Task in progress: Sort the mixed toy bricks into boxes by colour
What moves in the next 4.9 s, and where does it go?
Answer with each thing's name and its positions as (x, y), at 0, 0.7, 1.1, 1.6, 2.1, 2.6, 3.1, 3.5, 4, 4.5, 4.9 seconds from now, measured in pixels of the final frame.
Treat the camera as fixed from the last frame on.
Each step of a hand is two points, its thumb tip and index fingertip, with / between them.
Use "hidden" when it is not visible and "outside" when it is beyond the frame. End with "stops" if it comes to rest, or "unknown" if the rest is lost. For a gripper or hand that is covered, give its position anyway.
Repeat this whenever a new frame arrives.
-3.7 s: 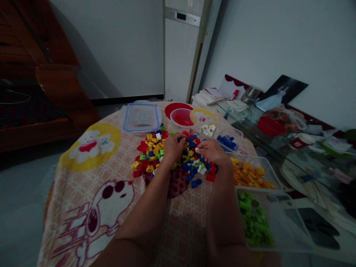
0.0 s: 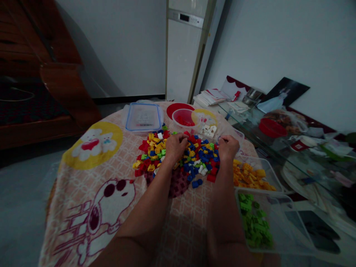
blue brick: hidden (196, 138) (196, 137) (207, 137) hidden hidden hidden hidden hidden hidden hidden
blue brick: hidden hidden hidden hidden hidden hidden (191, 147) (206, 141) (221, 139) hidden hidden
left hand: (185, 140)/(188, 138) (183, 136)/(186, 135) (176, 136)/(181, 133) (181, 137)/(185, 135) (182, 139)/(186, 137) (183, 138)/(186, 137) (183, 139)/(186, 137) (183, 139)/(186, 138) (183, 139)/(186, 138) (196, 160)/(199, 161) (198, 159)/(200, 160)
right hand: (220, 139)/(217, 139) (195, 145)/(192, 145) (194, 146)/(192, 148) (210, 139)/(207, 140) (217, 139)/(215, 138) (191, 148)/(189, 150) (191, 146)/(190, 151) (206, 141)/(204, 143) (224, 138)/(222, 138) (221, 138)/(218, 140) (218, 138)/(215, 141)

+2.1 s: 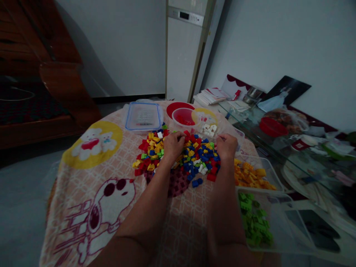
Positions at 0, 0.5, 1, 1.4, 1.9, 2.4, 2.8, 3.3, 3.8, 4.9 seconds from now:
blue brick: hidden hidden (191, 146) (206, 141) (221, 138) hidden hidden hidden hidden hidden
small white brick: hidden hidden hidden hidden hidden hidden hidden (203, 145) (194, 136) hidden
left hand: (182, 138)/(186, 136) (183, 138)/(186, 136) (183, 138)/(186, 136) (183, 138)/(186, 137) (183, 138)/(186, 137) (196, 159)/(199, 161) (198, 159)/(200, 159) (201, 153)/(202, 153) (194, 143)/(194, 141) (200, 167)/(203, 166)
right hand: (218, 138)/(215, 137) (191, 148)/(190, 149) (191, 145)/(190, 150) (206, 140)/(204, 143) (224, 138)/(222, 137) (221, 137)/(218, 139) (218, 137)/(215, 140) (209, 139)/(206, 140) (194, 142)/(192, 141) (219, 132)/(215, 131)

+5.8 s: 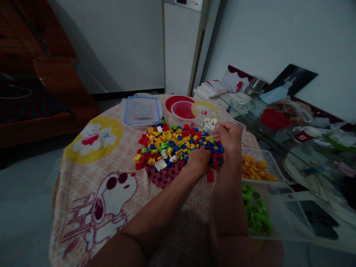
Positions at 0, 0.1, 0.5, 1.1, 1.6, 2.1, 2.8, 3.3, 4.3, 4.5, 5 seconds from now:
small white brick: (201, 149) (200, 147) (199, 141) (194, 138) hidden hidden hidden hidden hidden hidden hidden
small white brick: (173, 159) (173, 159) (173, 159) (173, 159) (173, 159) (173, 159) (169, 153) (166, 150) (185, 135) (190, 133) (210, 121)
left hand: (206, 160)/(207, 157) (204, 158)/(207, 154) (196, 147)/(200, 139) (193, 142)/(197, 137) (187, 137)/(190, 132) (161, 128)/(163, 127) (161, 129)/(165, 128) (165, 127)/(168, 127) (182, 137)/(181, 134) (180, 135)/(179, 131) (182, 136)/(182, 133)
right hand: (216, 126)/(213, 126) (217, 126)/(213, 126) (208, 133)/(206, 134) (197, 136)/(197, 137) (216, 126)/(218, 124) (189, 137)/(187, 137) unknown

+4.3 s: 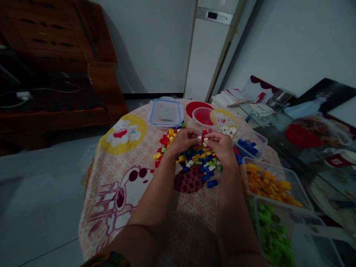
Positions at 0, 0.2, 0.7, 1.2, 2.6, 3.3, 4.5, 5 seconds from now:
small white brick: (206, 141) (211, 139) (232, 130) hidden hidden hidden hidden hidden
large square white brick: (178, 169) (178, 169) (178, 169) (178, 169) (178, 169) (176, 169) (216, 137) hidden
left hand: (202, 142)/(201, 139) (201, 140)/(200, 136) (203, 141)/(202, 138) (205, 143)/(203, 137) (194, 130)/(193, 132) (178, 121)/(179, 122) (183, 123)/(184, 125) (185, 125)/(186, 126)
right hand: (204, 141)/(205, 138) (209, 139)/(209, 136) (229, 134)/(232, 130) (215, 136)/(214, 135) (232, 134)/(235, 135) (176, 167)/(175, 166) (216, 138)/(219, 137) (229, 134)/(231, 133)

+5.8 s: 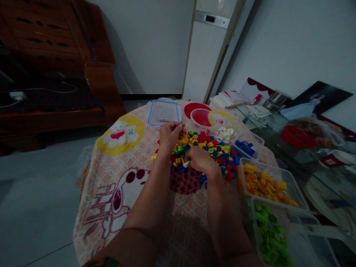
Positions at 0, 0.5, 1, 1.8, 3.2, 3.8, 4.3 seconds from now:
narrow white brick: (186, 163) (189, 157) (222, 136) hidden hidden hidden hidden
small white brick: (210, 169) (210, 169) (210, 169) hidden (212, 147) (231, 132) hidden
left hand: (182, 126)/(184, 127) (183, 126)/(184, 127) (185, 127)/(186, 128) (211, 171)/(218, 175) (211, 148)/(209, 149) (204, 141)/(205, 140) (196, 135)/(199, 134)
right hand: (191, 164)/(186, 163) (191, 158)/(189, 159) (221, 138)/(224, 138) (234, 137)/(233, 136) (215, 147)/(212, 146) (229, 135)/(231, 133) (225, 145)/(223, 145)

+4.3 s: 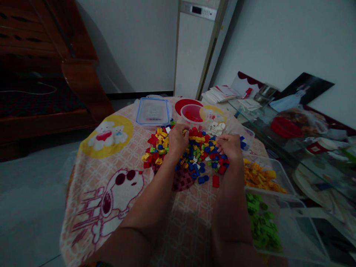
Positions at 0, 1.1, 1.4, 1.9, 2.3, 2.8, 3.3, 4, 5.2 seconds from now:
blue brick: hidden (229, 136) (237, 136) hidden hidden hidden hidden hidden hidden
blue brick: hidden hidden hidden hidden (207, 138) (210, 139) (230, 137) hidden hidden
right hand: (216, 139)/(215, 140) (232, 135)/(230, 133) (237, 137)/(238, 134) (216, 136)/(211, 134) (211, 139)/(208, 139) (211, 142)/(208, 140) (232, 139)/(229, 136) (211, 140)/(207, 142) (213, 140)/(209, 142)

